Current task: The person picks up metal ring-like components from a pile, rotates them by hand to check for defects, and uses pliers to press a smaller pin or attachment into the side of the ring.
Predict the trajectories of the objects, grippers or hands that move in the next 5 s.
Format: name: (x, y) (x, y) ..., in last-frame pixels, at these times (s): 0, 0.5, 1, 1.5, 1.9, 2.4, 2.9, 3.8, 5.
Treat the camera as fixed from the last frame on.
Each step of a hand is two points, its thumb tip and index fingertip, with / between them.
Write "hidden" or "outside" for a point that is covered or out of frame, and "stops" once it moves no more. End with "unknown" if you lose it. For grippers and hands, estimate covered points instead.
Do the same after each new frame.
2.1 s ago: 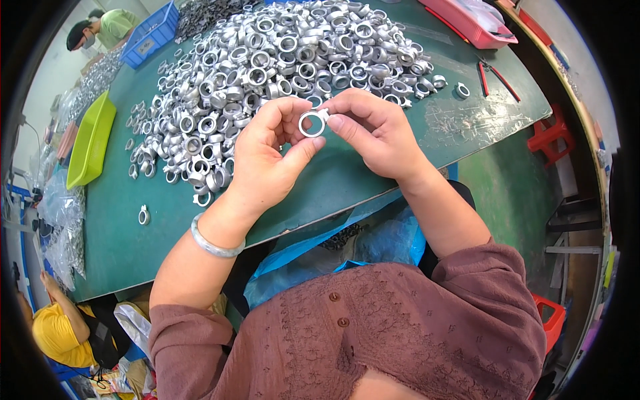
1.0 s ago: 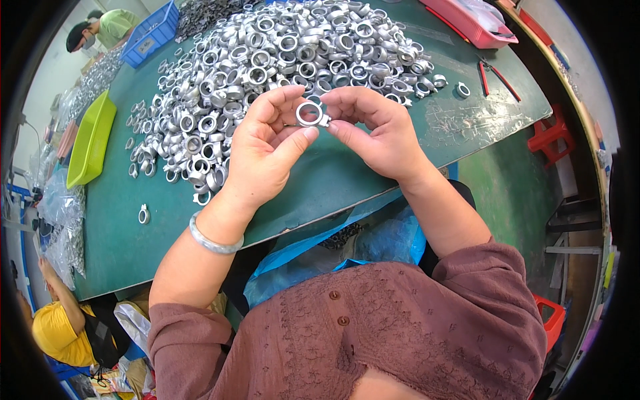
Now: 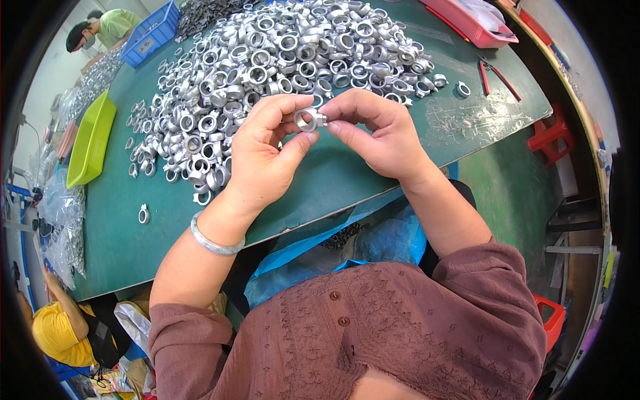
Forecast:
silver metal ring with tab: (308, 120) (308, 120) (310, 121) (317, 128) (344, 239) hidden hidden hidden hidden
silver metal ring with tab: (316, 100) (316, 100) (316, 100) (316, 100) (316, 100) (331, 118) (310, 117) (330, 132) (320, 123)
left hand: (312, 137)/(312, 101) (312, 136)/(310, 101) (314, 138)/(310, 103) (325, 154)/(325, 119) (344, 251)/(359, 227) (321, 147)/(317, 144) (309, 128)/(316, 107) (330, 150)/(323, 125) (320, 138)/(315, 113)
right hand: (332, 126)/(327, 113) (330, 128)/(326, 117) (330, 127)/(325, 117) (342, 112)/(334, 102) (345, 114)/(329, 95) (338, 126)/(323, 109) (331, 129)/(320, 102) (337, 130)/(330, 122) (330, 134)/(326, 115)

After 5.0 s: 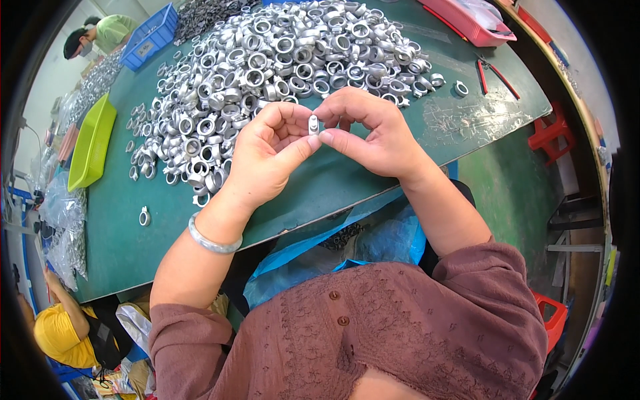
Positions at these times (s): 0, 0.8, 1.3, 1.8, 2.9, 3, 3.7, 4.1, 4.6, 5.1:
left hand: (317, 139)/(311, 115) (320, 142)/(310, 124) (318, 141)/(308, 125) (308, 141)/(303, 123) (316, 140)/(308, 123) (316, 140)/(308, 123) (316, 142)/(308, 130) (314, 144)/(306, 129) (309, 138)/(301, 118) (304, 139)/(303, 116)
right hand: (326, 136)/(322, 116) (328, 133)/(320, 123) (327, 134)/(315, 119) (327, 134)/(316, 120) (325, 131)/(316, 116) (324, 131)/(317, 116) (321, 133)/(317, 120) (320, 132)/(314, 120) (325, 123)/(316, 112) (472, 76)/(494, 63)

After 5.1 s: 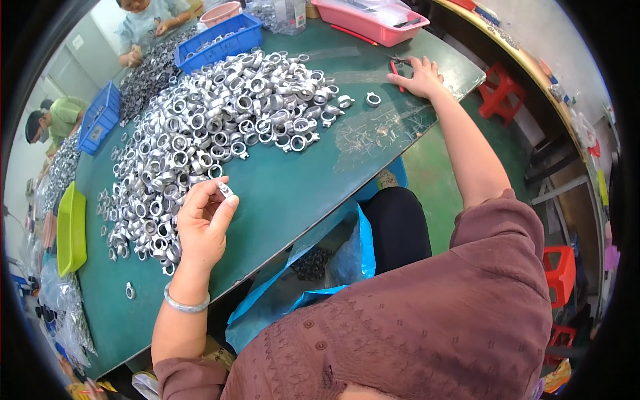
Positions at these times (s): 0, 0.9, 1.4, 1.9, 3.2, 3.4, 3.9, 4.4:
silver metal ring with tab: (225, 190) (214, 246) (213, 237) (217, 248) (221, 250) (221, 251) (224, 251) (229, 247)
red-handled pliers: (402, 68) (323, 134) (235, 230) (269, 244) (261, 251) (262, 251) (265, 249) (268, 271)
left hand: (233, 200)/(227, 181) (225, 251)/(210, 233) (227, 246)/(222, 224) (227, 254)/(213, 234) (233, 255)/(213, 238) (233, 254)/(214, 239) (235, 255)/(218, 240) (239, 250)/(223, 235)
right hand: (391, 78)/(411, 56) (365, 159)/(353, 157) (292, 235)/(262, 232) (289, 249)/(299, 240) (297, 254)/(302, 243) (297, 254)/(302, 244) (303, 251)/(305, 241) (300, 274)/(307, 267)

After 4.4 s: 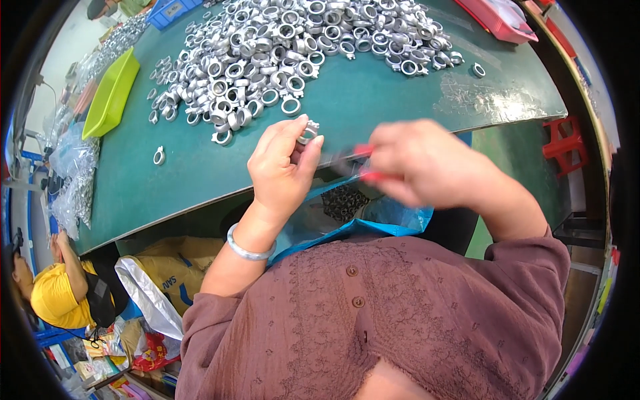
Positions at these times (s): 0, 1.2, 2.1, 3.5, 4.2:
red-handled pliers: (356, 163) (357, 136) stops
right hand: (380, 184)/(388, 179) (390, 156)/(392, 150) stops

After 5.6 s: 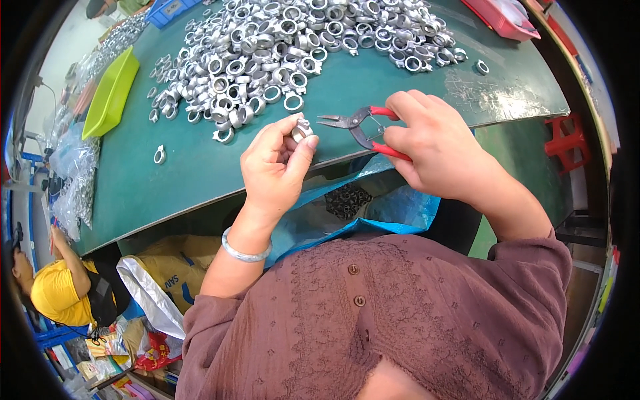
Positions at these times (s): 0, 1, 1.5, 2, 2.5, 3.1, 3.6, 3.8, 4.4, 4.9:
red-handled pliers: (367, 128) (358, 134) (364, 117) (361, 125) (355, 129) (358, 132) (360, 133) (359, 134) (361, 137) (377, 89)
right hand: (394, 154)/(396, 144) (385, 162)/(389, 153) (395, 133)/(399, 129) (391, 146)/(397, 144) (389, 151)/(394, 148) (393, 154)/(397, 152) (395, 154)/(399, 151) (395, 155)/(399, 150) (395, 155)/(403, 149) (408, 112)/(412, 106)

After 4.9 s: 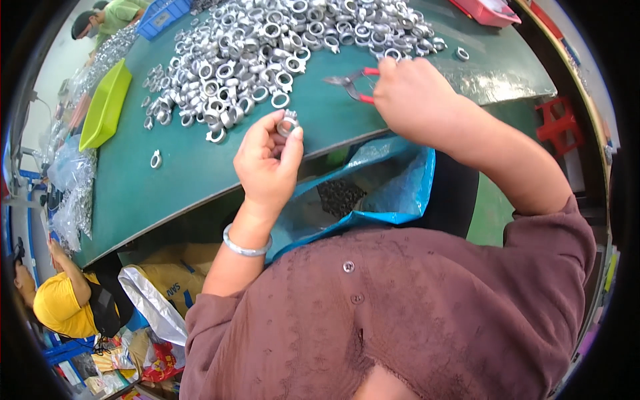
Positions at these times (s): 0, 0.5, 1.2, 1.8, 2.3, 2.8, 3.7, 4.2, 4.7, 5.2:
red-handled pliers: (360, 85) (355, 122) (347, 127) (346, 129) (345, 125) (347, 125) (327, 150) (349, 128) stops
left hand: (295, 140)/(283, 120) (298, 136)/(290, 115) stops
right hand: (391, 105)/(395, 99) (390, 138)/(391, 131) (381, 142)/(383, 137) (377, 148)/(381, 139) (378, 140)/(381, 134) (381, 140)/(383, 134) (362, 160)/(369, 152) (387, 145)/(389, 140) stops

